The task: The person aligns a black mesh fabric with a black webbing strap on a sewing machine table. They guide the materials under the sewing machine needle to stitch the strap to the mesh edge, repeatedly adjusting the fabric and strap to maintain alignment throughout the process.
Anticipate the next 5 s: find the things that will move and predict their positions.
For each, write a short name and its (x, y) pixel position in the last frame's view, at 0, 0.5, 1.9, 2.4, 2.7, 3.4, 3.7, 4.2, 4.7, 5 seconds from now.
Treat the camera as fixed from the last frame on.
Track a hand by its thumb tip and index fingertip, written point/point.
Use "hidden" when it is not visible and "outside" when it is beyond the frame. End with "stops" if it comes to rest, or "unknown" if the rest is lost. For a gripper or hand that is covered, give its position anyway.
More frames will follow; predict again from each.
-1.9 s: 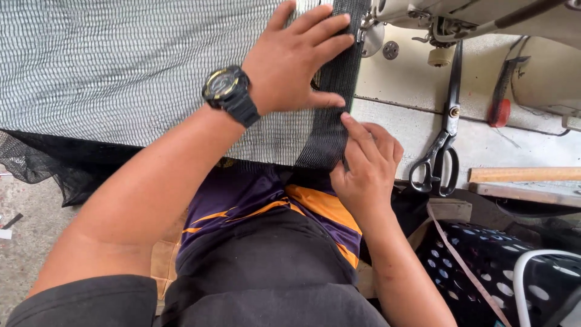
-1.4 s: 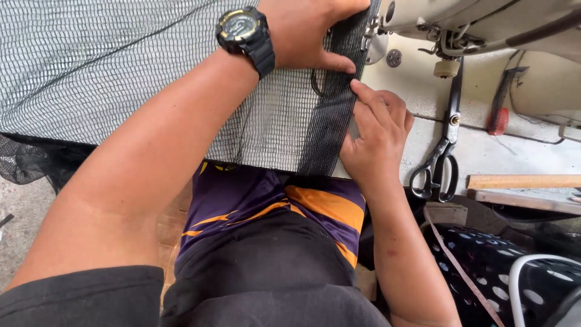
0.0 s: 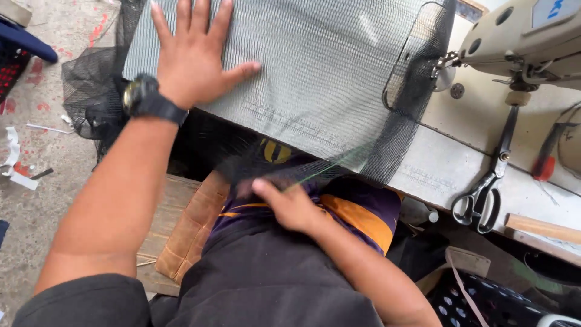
black mesh fabric: (277, 82) (283, 96) (270, 82) (313, 46) (291, 46) (320, 59) (310, 65) (306, 77) (313, 85) (303, 78)
black webbing strap: (398, 136) (398, 136) (412, 154) (548, 223) (420, 203) (438, 152) (456, 129) (451, 132) (455, 135) (447, 133)
left hand: (261, 68)/(229, 0) (273, 50)/outside (376, 183)/(399, 150) (396, 175)/(406, 122) (408, 166)/(425, 140) (403, 144)/(425, 123) (390, 162)/(413, 153) (392, 167)/(408, 162) (380, 171)/(402, 168) (374, 159)/(380, 169)
right hand: (257, 182)/(244, 193) (347, 231)/(340, 234) (374, 188)/(366, 188) (475, 281)/(439, 227) (342, 248)/(335, 222) (399, 167)/(408, 142) (402, 188)/(410, 165) (402, 197)/(405, 170) (416, 183)/(409, 173) (416, 189)/(410, 184)

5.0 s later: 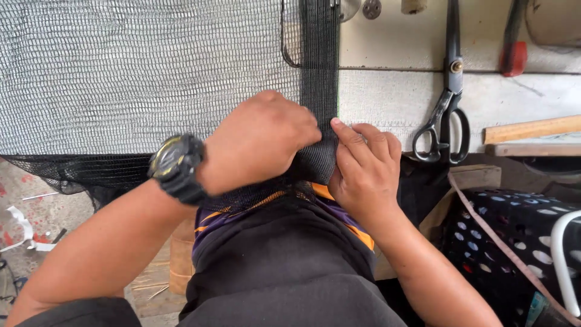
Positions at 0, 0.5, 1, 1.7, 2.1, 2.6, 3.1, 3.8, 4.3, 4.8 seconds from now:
black mesh fabric: (159, 86) (154, 85) (143, 91) (126, 82) (107, 76) (123, 100) (179, 103) (106, 142) (139, 107) (153, 104)
black webbing strap: (319, 100) (315, 98) (309, 89) (310, 79) (310, 66) (321, 75) (342, 105) (283, 220) (242, 158) (302, 148)
left hand: (292, 139)/(306, 146) (326, 113)/(319, 33) (323, 109)/(316, 24) (322, 55)/outside unknown
right hand: (348, 156)/(340, 152) (340, 151)/(336, 143) (334, 147)/(329, 129) (336, 117)/(326, 83) (324, 69)/(318, 42) (342, 105)/(343, 88) (325, 177)/(350, 154) (253, 326)/(241, 270) (308, 176)/(312, 172) (333, 173)/(334, 185)

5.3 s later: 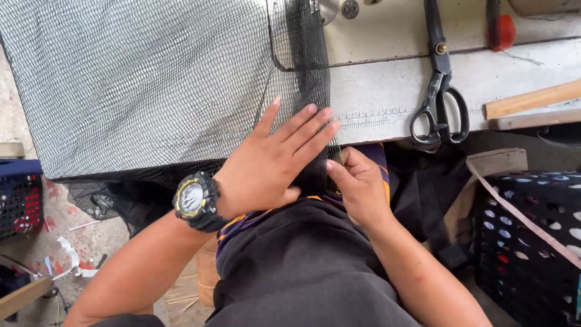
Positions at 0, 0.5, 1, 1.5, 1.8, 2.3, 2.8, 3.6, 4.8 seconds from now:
black mesh fabric: (168, 95) (197, 75) (196, 79) (197, 85) (188, 90) (174, 99) (166, 99) (153, 81) (146, 73)
black webbing strap: (314, 100) (313, 99) (320, 101) (318, 103) (320, 99) (314, 102) (311, 97) (304, 89) (307, 96)
left hand: (300, 190)/(335, 126) (314, 184)/(321, 143) (333, 185)/(338, 145) (335, 182)/(338, 145) (341, 143)/(329, 141) (326, 130)/(316, 47) (321, 124)/(306, 39) (310, 81)/outside (90, 76)/(9, 41)
right hand: (328, 162)/(339, 174) (339, 157)/(349, 173) (347, 168)/(352, 137) (351, 179)/(339, 139) (350, 177)/(340, 139) (341, 171)/(334, 138) (341, 163)/(333, 133) (331, 123)/(321, 90) (244, 178)/(261, 152)

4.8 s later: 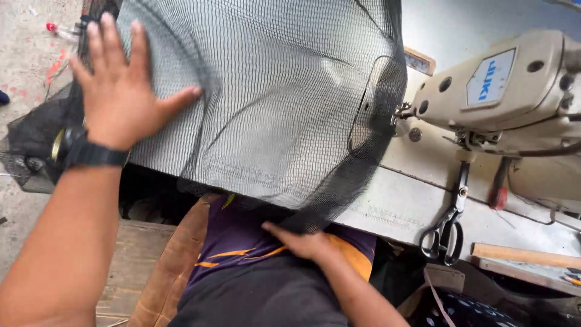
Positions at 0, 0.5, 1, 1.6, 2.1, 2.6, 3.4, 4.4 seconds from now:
black mesh fabric: (236, 100) (268, 115) (245, 133) (254, 128) (255, 135) (249, 139) (250, 139) (256, 152)
black webbing strap: (350, 177) (463, 196) (389, 227) (318, 203) (334, 212) (344, 215) (361, 189) (363, 195)
right hand: (268, 224)/(282, 201) (389, 295)/(369, 296) (364, 321)/(352, 320) (325, 239)/(317, 240) (336, 244)/(327, 249) (333, 208)/(323, 219) (355, 247)/(367, 222) (370, 234)/(363, 231)

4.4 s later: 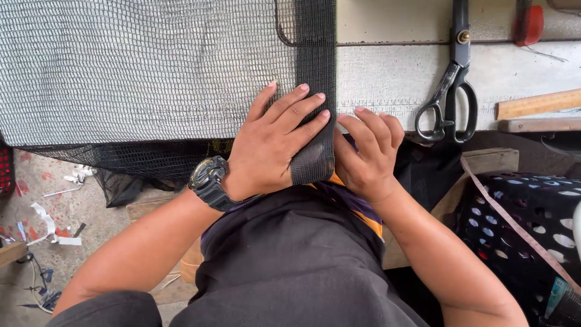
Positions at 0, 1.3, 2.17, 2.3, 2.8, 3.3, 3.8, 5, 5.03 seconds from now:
black mesh fabric: (163, 86) (151, 88) (146, 82) (143, 76) (120, 60) (181, 100) (119, 85) (77, 158) (66, 163)
black webbing strap: (316, 91) (316, 101) (315, 89) (317, 85) (314, 66) (330, 77) stops
left hand: (322, 149)/(331, 115) (326, 86)/(315, 10) (326, 69)/outside (326, 61)/outside unknown
right hand: (336, 135)/(330, 135) (351, 149)/(331, 140) (348, 129)/(327, 118) (351, 121)/(328, 111) (346, 74)/(323, 50) (335, 118)/(333, 102) (216, 147)/(224, 138) (113, 259)/(99, 243) (74, 260)/(60, 234)

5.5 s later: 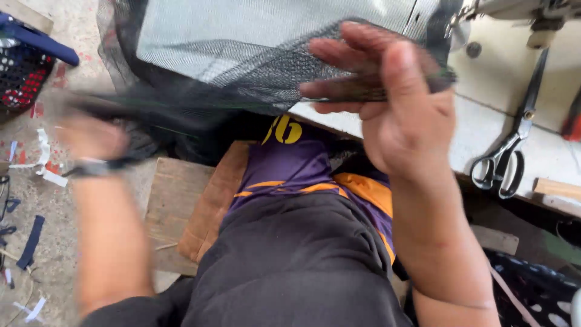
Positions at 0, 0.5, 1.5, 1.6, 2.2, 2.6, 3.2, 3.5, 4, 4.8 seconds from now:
black mesh fabric: (245, 68) (273, 117) (304, 33) (302, 33) (332, 26) (359, 41) (352, 45) (361, 45) (368, 43) (336, 40)
black webbing strap: (438, 36) (438, 36) (456, 120) (514, 118) (440, 118) (424, 132) (432, 126) (437, 120) (440, 116) (426, 108)
left hand: (45, 72)/(65, 54) (105, 235)/(147, 172) (403, 105)/(412, 50) (408, 128)/(425, 72) (393, 131)/(424, 104) (404, 139)/(428, 108) (408, 155)/(418, 127) (402, 148)/(417, 134) (390, 142)/(399, 145) (415, 129)/(435, 92)
right hand: (398, 46)/(346, 26) (363, 189)/(348, 178) (440, 206)/(435, 198) (510, 228)/(491, 212) (418, 199)/(383, 200) (396, 160)/(412, 147) (390, 174)/(408, 143) (398, 172)/(420, 143) (407, 171)/(412, 140) (406, 174)/(413, 141)

